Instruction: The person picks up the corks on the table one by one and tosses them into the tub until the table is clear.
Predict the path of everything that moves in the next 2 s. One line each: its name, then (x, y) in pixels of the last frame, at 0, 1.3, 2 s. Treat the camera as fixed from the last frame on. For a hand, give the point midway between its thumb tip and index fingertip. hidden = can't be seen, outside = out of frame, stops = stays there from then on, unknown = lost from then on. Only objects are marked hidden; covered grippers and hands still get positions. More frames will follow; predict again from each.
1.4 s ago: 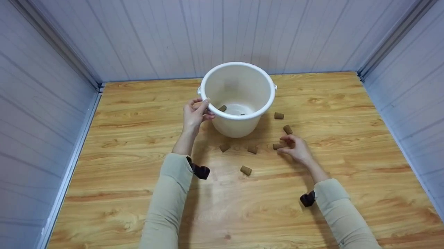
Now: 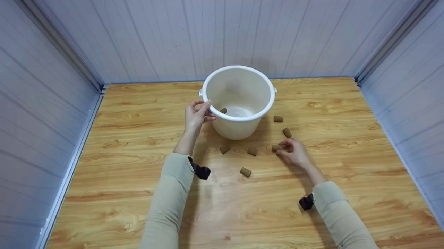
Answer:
brown cork: (277, 148) (273, 122) (255, 98)
right hand: (276, 147) (272, 121) (254, 98)

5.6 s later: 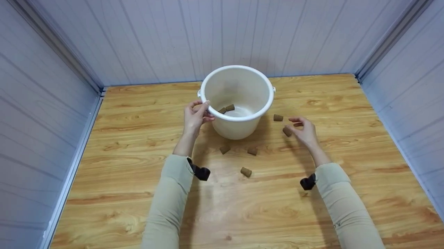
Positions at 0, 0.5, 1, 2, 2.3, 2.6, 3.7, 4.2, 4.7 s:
brown cork: (287, 131) (287, 131) (287, 132) (287, 131) (287, 131) (287, 132) (288, 119) (283, 107) (264, 98)
right hand: (286, 121) (287, 124) (285, 127) (285, 129) (285, 129) (287, 129) (286, 117) (280, 105) (263, 97)

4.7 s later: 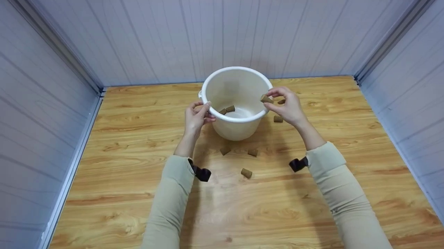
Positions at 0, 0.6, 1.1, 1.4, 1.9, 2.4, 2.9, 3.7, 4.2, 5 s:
brown cork: (266, 100) (250, 94) (248, 114) stops
right hand: (264, 98) (246, 92) (243, 90) (247, 91) (258, 99) (264, 111) (260, 128) (252, 146) (251, 149) (250, 151)

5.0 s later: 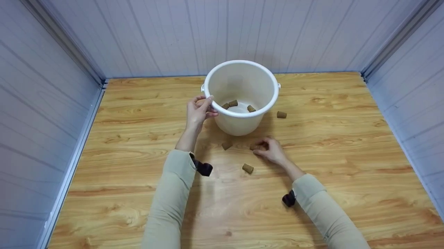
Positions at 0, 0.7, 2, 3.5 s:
brown cork: (255, 147) (256, 148) (265, 132) (249, 104)
right hand: (253, 146) (254, 147) (265, 131) (251, 85)

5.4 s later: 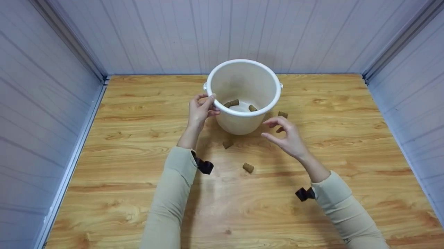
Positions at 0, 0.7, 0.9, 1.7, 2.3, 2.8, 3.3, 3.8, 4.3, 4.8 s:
brown cork: (248, 167) (248, 167) (248, 167) (248, 167) (247, 168) (248, 168) (248, 163) (252, 151) (258, 124) (253, 99)
right hand: (262, 128) (250, 151) (248, 155) (245, 165) (245, 168) (245, 167) (246, 162) (249, 150) (255, 123) (251, 97)

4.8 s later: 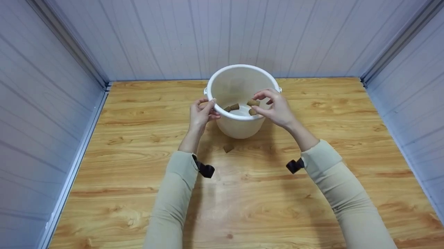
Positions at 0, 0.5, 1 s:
brown cork: (253, 103) (249, 91) hidden
right hand: (251, 101) (247, 90) (250, 89)

